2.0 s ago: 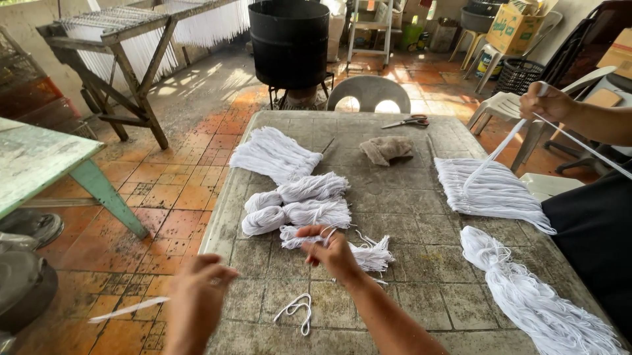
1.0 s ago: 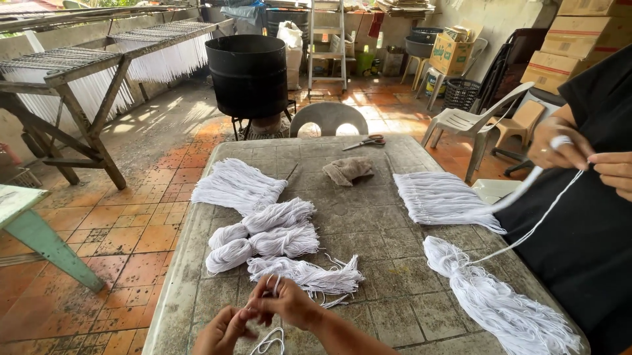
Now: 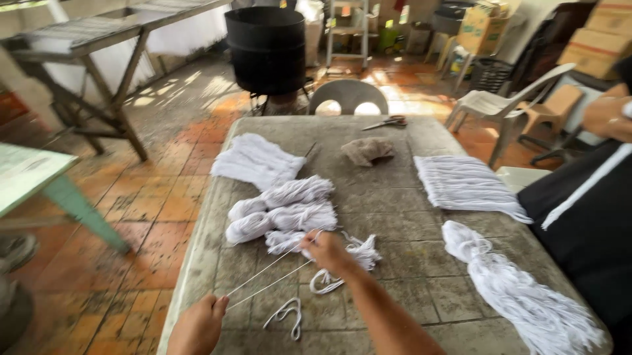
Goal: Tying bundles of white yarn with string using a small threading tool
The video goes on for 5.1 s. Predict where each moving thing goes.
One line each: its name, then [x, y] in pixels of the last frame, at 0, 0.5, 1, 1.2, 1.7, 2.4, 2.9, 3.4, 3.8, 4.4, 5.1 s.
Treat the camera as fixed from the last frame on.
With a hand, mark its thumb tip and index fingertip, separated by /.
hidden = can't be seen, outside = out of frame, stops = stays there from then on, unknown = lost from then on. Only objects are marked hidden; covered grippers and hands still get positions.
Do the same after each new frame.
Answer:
white string loops: [312, 247] [318, 250] [316, 247] [314, 247] [320, 246] [314, 238] [305, 246] [308, 248] [315, 240] [294, 252] [305, 245]
left hand: [224, 296]/[216, 319] [211, 299]/[210, 296] [216, 304]/[211, 305] [216, 311]/[210, 313] [201, 307]/[197, 311] [159, 238]/[63, 227] [292, 249]/[300, 239] [285, 254]/[286, 256] stops
right hand: [300, 244]/[302, 249] [311, 239]/[311, 241] [307, 234]/[306, 238] [305, 234]/[304, 239] [318, 222]/[314, 224] [295, 241]/[295, 242] [289, 250]/[287, 250] [289, 250]/[288, 250] [295, 240]/[294, 243] [284, 253]/[292, 254] [288, 251]/[289, 253]

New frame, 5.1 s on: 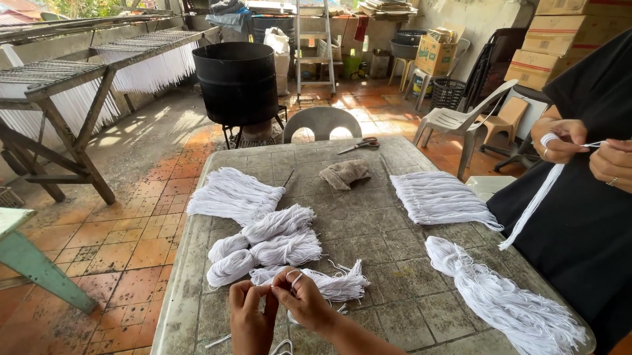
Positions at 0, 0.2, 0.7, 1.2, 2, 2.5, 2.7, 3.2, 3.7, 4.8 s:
white string loops: [291, 280] [291, 278] [294, 281] [296, 276] [288, 283] [283, 297] [282, 308] [410, 238] hidden [297, 272]
thin loose bundle of white yarn: [321, 283] [321, 283] [321, 283] [321, 283] [321, 283] [321, 283] [321, 283] [321, 283] [307, 287] [277, 291]
left hand: [273, 292]/[268, 291] [273, 295]/[272, 296] [270, 292]/[269, 295] [268, 290]/[269, 294] [266, 292]/[272, 287] [272, 292]/[275, 295] [280, 298]/[281, 298] [233, 284]/[238, 284] [253, 285]/[255, 281] [255, 286]/[255, 281]
right hand: [274, 289]/[275, 291] [276, 283]/[276, 287] [278, 289]/[276, 288] [279, 278]/[281, 285] [283, 280]/[281, 287] [267, 311]/[259, 290] [267, 324]/[259, 307] [387, 222]/[415, 207] unknown

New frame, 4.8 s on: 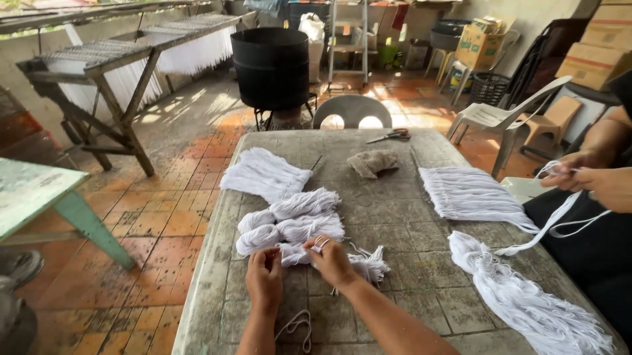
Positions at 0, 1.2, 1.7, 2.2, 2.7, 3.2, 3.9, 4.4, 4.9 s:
white string loops: [319, 246] [332, 238] [294, 279] [310, 262] [306, 270] [305, 266] [341, 244] stops
thin loose bundle of white yarn: [301, 254] [330, 260] stops
left hand: [279, 254]/[279, 249] [111, 295]/[111, 300] [262, 288]/[264, 288] unknown
right hand: [306, 250]/[304, 246] [311, 241]/[310, 239] [278, 295]/[268, 292] [298, 267]/[297, 268] [289, 282]/[289, 283] [293, 282]/[295, 284] [331, 246]/[333, 249] [332, 243]/[331, 247] [331, 241]/[329, 244]

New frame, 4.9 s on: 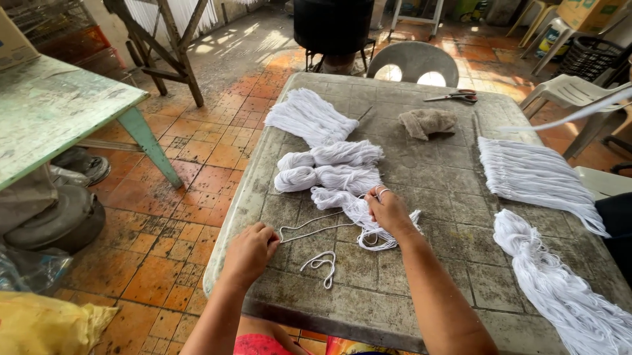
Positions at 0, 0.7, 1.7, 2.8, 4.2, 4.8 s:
white string loops: [377, 201] [381, 190] [349, 214] [354, 209] [396, 192] [367, 199]
left hand: [278, 242]/[272, 244] [236, 227]/[235, 227] [311, 222]/[313, 223] [322, 215]/[321, 218] [312, 191]/[312, 191] [336, 206]/[338, 202]
right hand: [367, 196]/[365, 199] [361, 192]/[363, 194] [324, 217]/[326, 217] [331, 214]/[333, 211] [371, 191]/[394, 159] [352, 207]/[351, 201]

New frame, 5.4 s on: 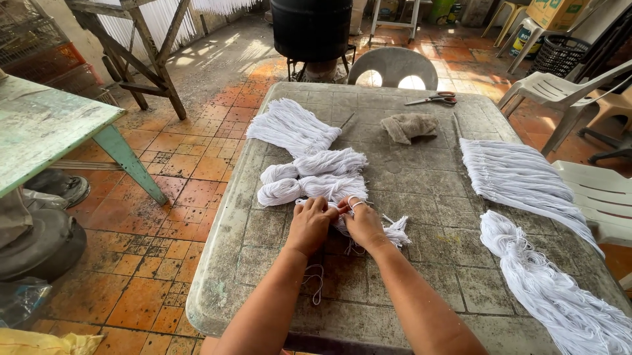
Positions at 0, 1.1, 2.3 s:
white string loops: [354, 205] [337, 222] [332, 225]
thin loose bundle of white yarn: [341, 221] [375, 224] [375, 224]
left hand: [331, 220]/[334, 220] [328, 218]/[332, 213] [308, 232]/[312, 235]
right hand: [343, 215]/[340, 207] [327, 237]/[325, 234] [338, 245]/[335, 245]

